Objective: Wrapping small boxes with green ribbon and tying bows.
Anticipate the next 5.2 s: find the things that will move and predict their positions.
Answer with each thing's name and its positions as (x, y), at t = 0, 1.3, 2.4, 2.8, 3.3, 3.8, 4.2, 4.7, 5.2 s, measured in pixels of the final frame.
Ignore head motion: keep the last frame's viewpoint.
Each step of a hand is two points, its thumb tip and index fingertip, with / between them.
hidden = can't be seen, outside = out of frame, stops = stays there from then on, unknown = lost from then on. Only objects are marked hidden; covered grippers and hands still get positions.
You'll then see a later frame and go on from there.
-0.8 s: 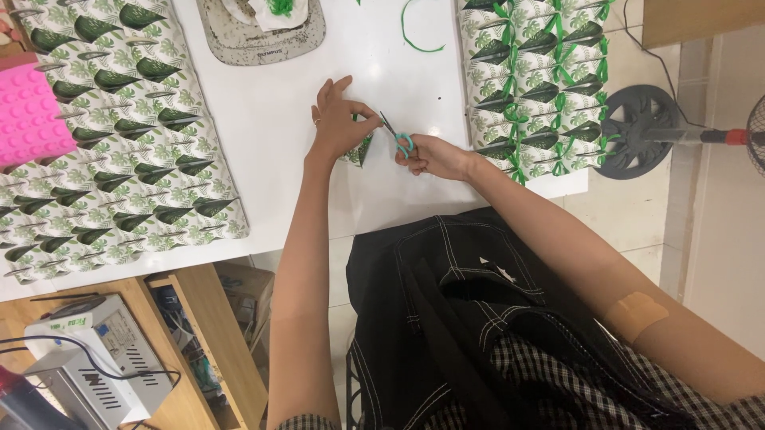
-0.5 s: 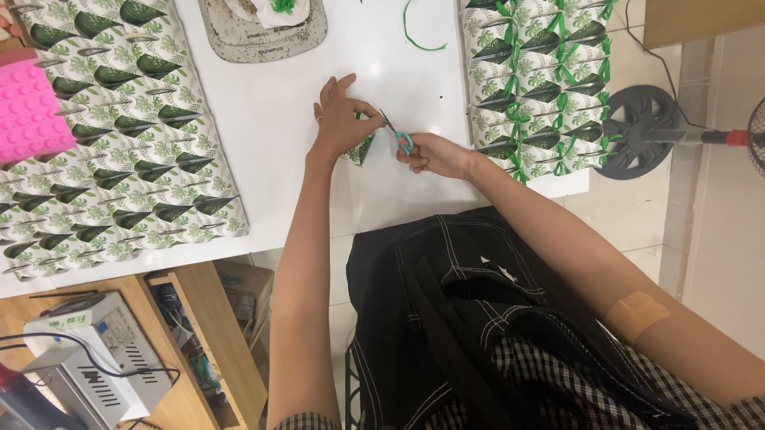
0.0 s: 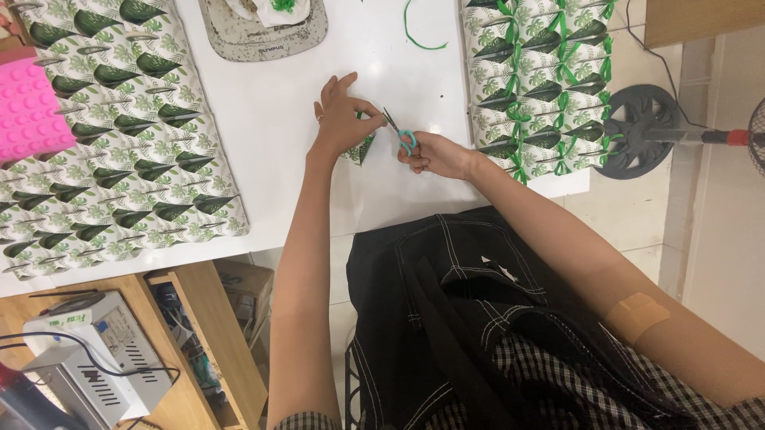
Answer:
small teal-handled scissors: (400, 134) (400, 136) (403, 138) (401, 138) (401, 140) (408, 135) (423, 148) (402, 193) (404, 214)
left hand: (383, 126)/(379, 126) (383, 131)/(378, 130) (383, 131)/(378, 130) (382, 129)/(377, 128) (382, 126)/(377, 127) (389, 119)/(377, 122) (387, 116)/(364, 91) (376, 176)/(385, 168) (297, 148)/(312, 142)
right hand: (405, 138)/(407, 153) (407, 138)/(410, 149) (409, 140)/(413, 151) (408, 143)/(413, 153) (408, 148)/(408, 155) (414, 138)/(414, 150) (429, 151)/(429, 171) (412, 187)/(418, 206) (410, 221)/(421, 224)

